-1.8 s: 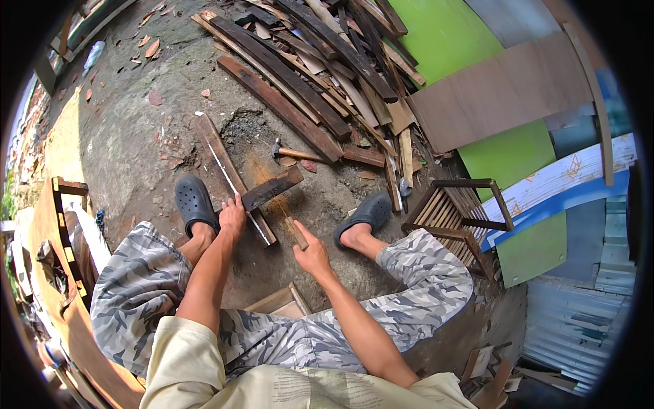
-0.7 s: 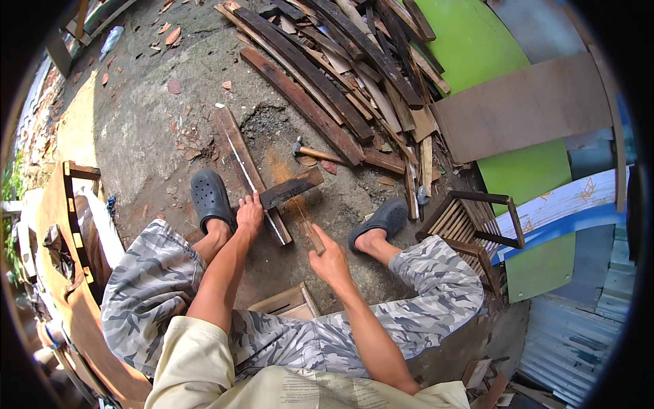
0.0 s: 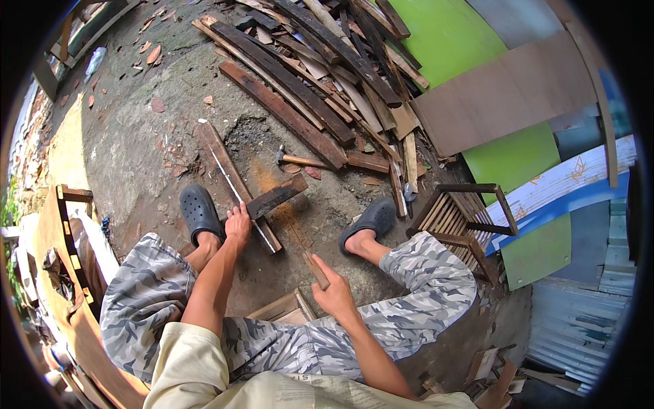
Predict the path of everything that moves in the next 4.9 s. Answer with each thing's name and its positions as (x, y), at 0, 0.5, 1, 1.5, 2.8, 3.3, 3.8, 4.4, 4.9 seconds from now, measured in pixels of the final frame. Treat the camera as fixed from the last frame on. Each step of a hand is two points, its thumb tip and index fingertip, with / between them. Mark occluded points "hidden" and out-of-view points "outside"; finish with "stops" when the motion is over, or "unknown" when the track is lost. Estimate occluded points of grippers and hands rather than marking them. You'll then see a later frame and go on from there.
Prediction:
hand saw with wooden handle: (304, 249) (305, 255) (303, 248) (297, 237) (316, 266) (309, 252) (290, 221) (302, 247) (304, 247)
right hand: (317, 283)/(315, 255) (318, 291)/(317, 262) (314, 282)/(316, 252) (310, 268)/(309, 239) (329, 304)/(332, 276) (323, 291)/(324, 265) (299, 248)/(300, 224) (313, 277)/(313, 246) (315, 280)/(313, 253)

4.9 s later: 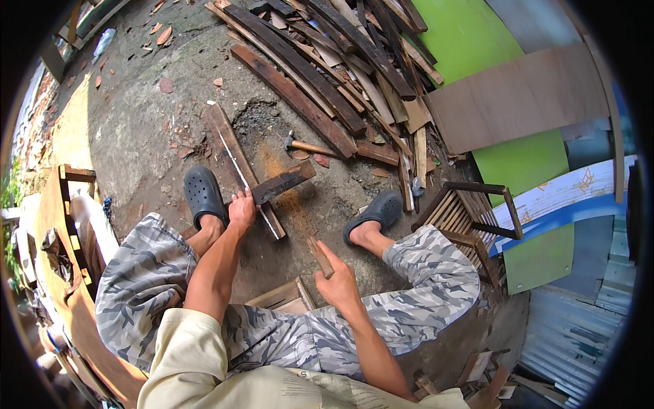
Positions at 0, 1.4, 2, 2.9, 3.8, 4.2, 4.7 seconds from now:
hand saw with wooden handle: (309, 236) (310, 248) (309, 243) (311, 237) (305, 232) (298, 215) (298, 216)
right hand: (318, 271)/(317, 243) (323, 280)/(322, 251) (320, 277)/(321, 246) (320, 275)/(322, 246) (313, 267)/(315, 236) (303, 243)/(306, 217) (307, 246)/(309, 219)

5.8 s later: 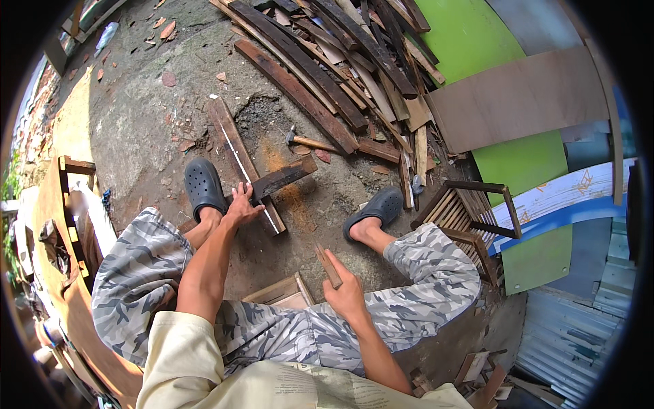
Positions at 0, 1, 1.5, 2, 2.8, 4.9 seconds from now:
hand saw with wooden handle: (316, 243) (320, 248) (339, 230) (311, 220) (310, 228) (318, 236)
right hand: (325, 275)/(326, 244) (332, 282)/(335, 251) (355, 267)/(358, 236) (322, 253)/(324, 226) (318, 258)/(319, 228) (325, 265)/(323, 236)

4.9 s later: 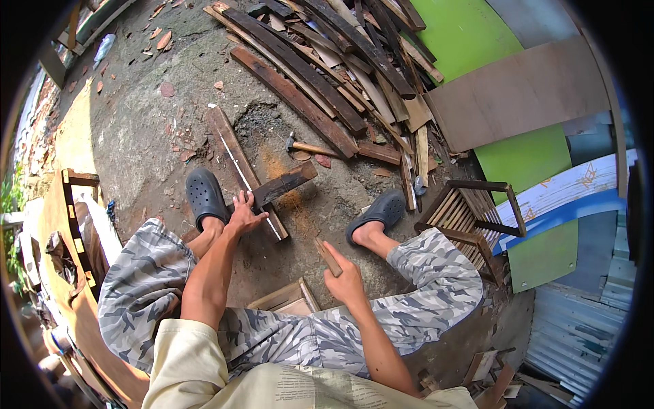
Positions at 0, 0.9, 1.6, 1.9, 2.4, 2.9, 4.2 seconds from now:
hand saw with wooden handle: (316, 238) (306, 233) (286, 192) (285, 192) (309, 228) (306, 230) (303, 219)
long dark wooden plank: (265, 194) (259, 193) (257, 190) (259, 194) (231, 218) hidden (232, 214)
left hand: (264, 216)/(245, 191) (262, 214)/(244, 189) (260, 204)/(240, 183) (270, 195)/(248, 181) (281, 214)/(256, 185) unknown
right hand: (324, 266)/(321, 239) (319, 265)/(317, 238) (289, 213)/(294, 201) (294, 213)/(297, 203) (324, 259)/(326, 249) (318, 250)/(321, 242) (314, 241)/(316, 234)

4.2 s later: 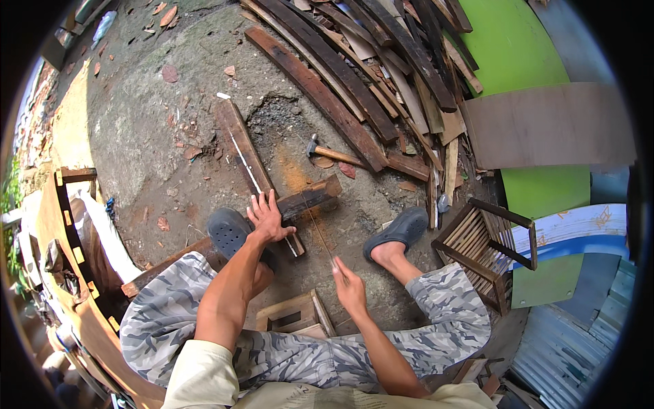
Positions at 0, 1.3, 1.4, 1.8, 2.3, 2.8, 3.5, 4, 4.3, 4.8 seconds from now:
hand saw with wooden handle: (324, 241) (304, 195) (307, 215) (312, 212) (309, 211) (310, 220) (307, 207) (311, 213) (326, 257) (316, 231)
long dark wooden plank: (245, 225) (254, 214) stops
right hand: (335, 268)/(336, 257) (315, 224)/(315, 212) (320, 247)/(322, 236) (319, 236)/(322, 227) (317, 237)/(319, 225) (318, 246)/(322, 235) (319, 238)/(320, 229) (323, 244)/(324, 233) (339, 288)/(338, 277) (329, 263)/(330, 252)

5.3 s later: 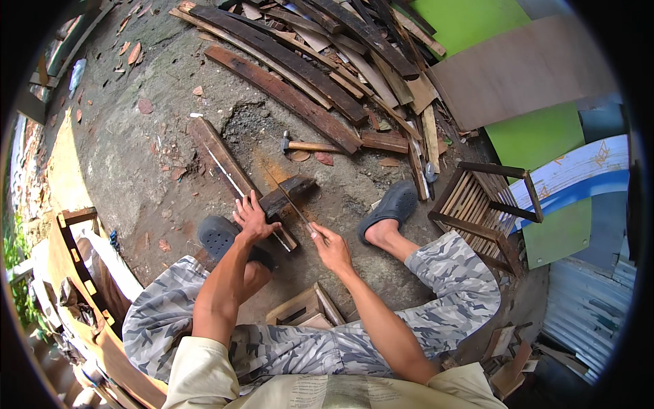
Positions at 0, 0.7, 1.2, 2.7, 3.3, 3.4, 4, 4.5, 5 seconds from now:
hand saw with wooden handle: (295, 209) (292, 199) (376, 232) (358, 220) (355, 218) (354, 221) (301, 245) (310, 249) (328, 222)
long dark wooden plank: (241, 219) (244, 220) (246, 220) (252, 217) (250, 217) (250, 217) (240, 226) (222, 241) (216, 247)
right hand: (315, 235)/(315, 226) (307, 223)/(308, 214) (394, 273)/(395, 255) (372, 262)/(378, 242) (368, 262)/(375, 244) (365, 262)/(373, 244) (320, 283)/(330, 252) (321, 274)/(331, 245) (332, 249)/(336, 228)

